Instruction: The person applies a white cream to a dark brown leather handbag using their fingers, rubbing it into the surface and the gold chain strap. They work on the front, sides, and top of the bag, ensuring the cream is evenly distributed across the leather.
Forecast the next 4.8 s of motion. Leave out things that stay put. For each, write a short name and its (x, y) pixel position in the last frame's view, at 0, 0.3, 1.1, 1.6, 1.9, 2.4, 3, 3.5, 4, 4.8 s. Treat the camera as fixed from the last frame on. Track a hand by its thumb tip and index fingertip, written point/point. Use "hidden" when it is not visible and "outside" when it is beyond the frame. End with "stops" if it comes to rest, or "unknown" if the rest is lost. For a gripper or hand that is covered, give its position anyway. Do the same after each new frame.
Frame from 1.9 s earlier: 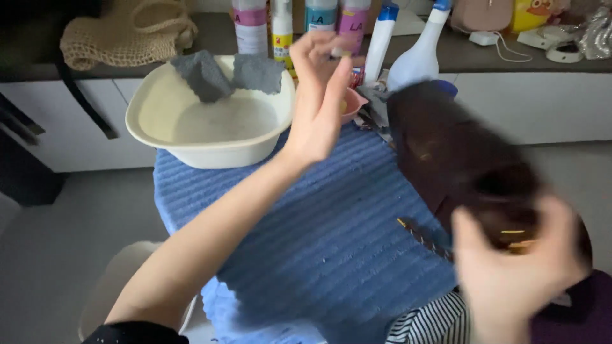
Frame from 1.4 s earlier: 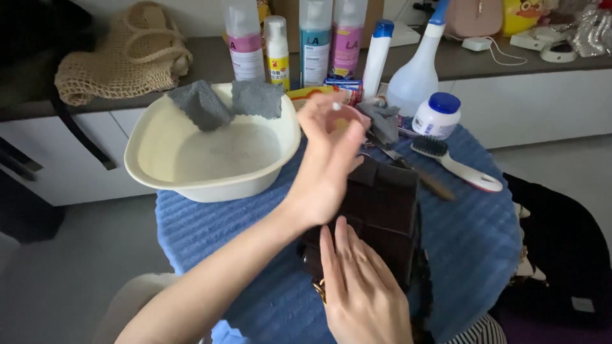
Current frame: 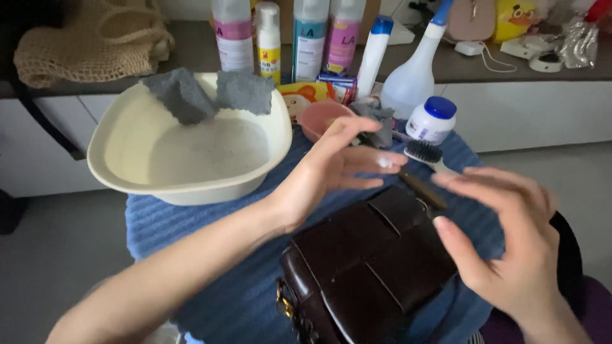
left hand: (351, 128)/(378, 130) (328, 121)/(366, 131) (306, 121)/(351, 131) (311, 130)/(352, 143) (312, 133)/(352, 149) (309, 132)/(353, 149) (307, 132)/(354, 146) (306, 127)/(352, 141) stops
right hand: (441, 213)/(451, 186) (402, 197)/(400, 185) (350, 256)/(335, 242) (334, 280)/(310, 246) (335, 302)/(289, 255) (319, 288)/(289, 235) (322, 298)/(291, 232) (371, 198)/(355, 173) (368, 203)/(357, 174) (371, 250)/(351, 210)

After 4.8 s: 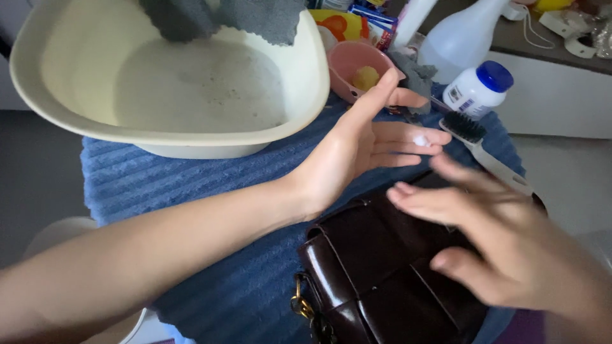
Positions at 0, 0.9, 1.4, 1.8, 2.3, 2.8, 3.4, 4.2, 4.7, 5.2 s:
left hand: (389, 75)/(428, 109) (388, 73)/(434, 103) (393, 71)/(442, 102) (394, 74)/(443, 104) (393, 76)/(443, 106) (389, 71)/(438, 101) (391, 78)/(438, 104) (394, 75)/(442, 102) stops
right hand: (433, 262)/(404, 201) (483, 189)/(481, 191) (514, 203)/(514, 197) (515, 198)/(508, 200) (496, 179)/(472, 204) (526, 196)/(494, 210) (557, 283)/(504, 229) (529, 249)/(460, 203) (540, 238)/(471, 194) (538, 235)/(442, 196)

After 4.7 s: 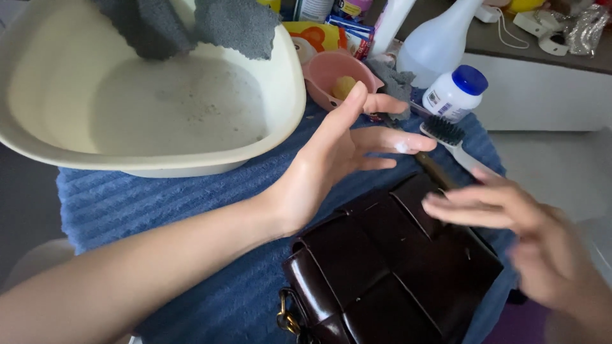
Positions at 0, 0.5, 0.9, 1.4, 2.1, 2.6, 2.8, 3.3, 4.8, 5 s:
left hand: (355, 89)/(410, 111) (355, 86)/(411, 110) (358, 86)/(410, 113) (359, 93)/(413, 115) (360, 89)/(415, 113) (348, 80)/(409, 101) (343, 77)/(403, 97) (339, 80)/(402, 97) (354, 80)/(406, 96) (354, 84)/(406, 99)
right hand: (510, 237)/(448, 196) (505, 235)/(421, 199) (465, 218)/(408, 186) (480, 216)/(426, 195) (458, 273)/(384, 241) (446, 272)/(375, 219) (418, 208)/(387, 194) (419, 202)/(379, 178) (377, 318)/(361, 223) (390, 292)/(377, 217)

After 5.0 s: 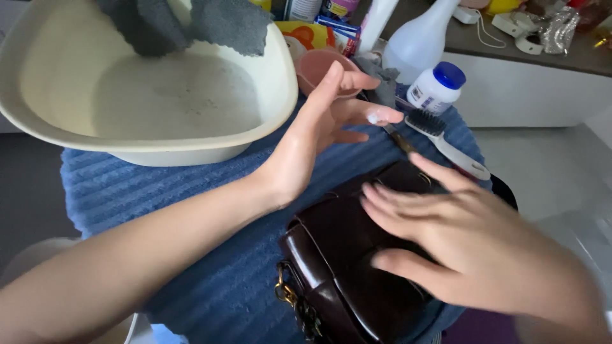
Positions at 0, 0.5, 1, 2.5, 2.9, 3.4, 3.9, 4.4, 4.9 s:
left hand: (334, 71)/(382, 87) (329, 68)/(379, 85) (327, 69)/(379, 87) (325, 67)/(380, 86) (321, 66)/(378, 86) (329, 71)/(378, 87) (334, 65)/(379, 84) (340, 66)/(383, 86) (375, 90)/(418, 116)
right hand: (372, 260)/(360, 196) (367, 250)/(338, 210) (355, 260)/(366, 183) (360, 242)/(353, 201) (370, 231)/(352, 192) (421, 235)/(410, 173) (424, 243)/(379, 198) (434, 195)/(396, 176) (534, 241)/(469, 212)

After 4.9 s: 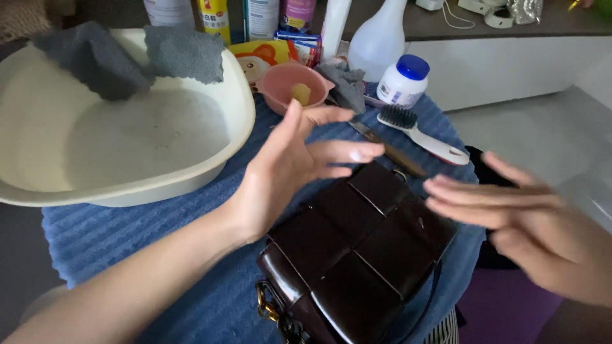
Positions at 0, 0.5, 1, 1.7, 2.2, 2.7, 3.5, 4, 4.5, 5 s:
left hand: (293, 106)/(356, 119) (307, 112)/(374, 129) (306, 114)/(371, 132) (311, 117)/(375, 132) (310, 118)/(373, 133) (308, 120)/(375, 136) (311, 121)/(376, 136) (310, 118)/(374, 133) stops
right hand: (486, 222)/(429, 202) (399, 222)/(378, 173) (482, 222)/(431, 214) (461, 248)/(416, 230) (426, 245)/(390, 223) (434, 245)/(400, 209) (488, 228)/(424, 227) (437, 185)/(409, 195) (431, 179)/(389, 218) (449, 193)/(392, 212)

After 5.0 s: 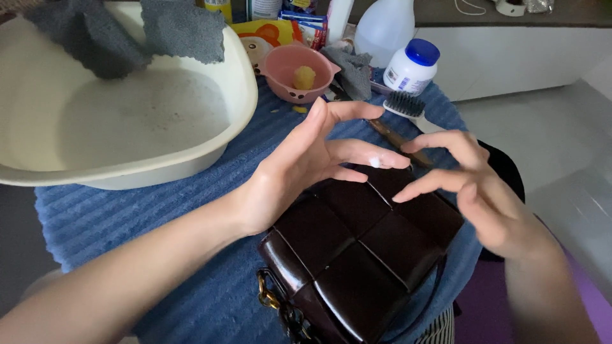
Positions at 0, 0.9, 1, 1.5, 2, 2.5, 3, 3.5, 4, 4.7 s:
left hand: (319, 103)/(388, 117) (313, 98)/(385, 112) (302, 94)/(377, 103) (301, 97)/(376, 105) (320, 104)/(389, 124) (314, 100)/(396, 121) (318, 101)/(396, 124) (309, 99)/(382, 110) (304, 97)/(367, 108) (299, 102)/(366, 113)
right hand: (465, 185)/(400, 204) (415, 234)/(369, 197) (433, 238)/(377, 190) (450, 311)/(409, 259) (432, 343)/(407, 221) (403, 279)/(391, 183) (463, 326)/(413, 217) (508, 234)/(413, 258) (430, 312)/(382, 249) (440, 299)/(398, 271)

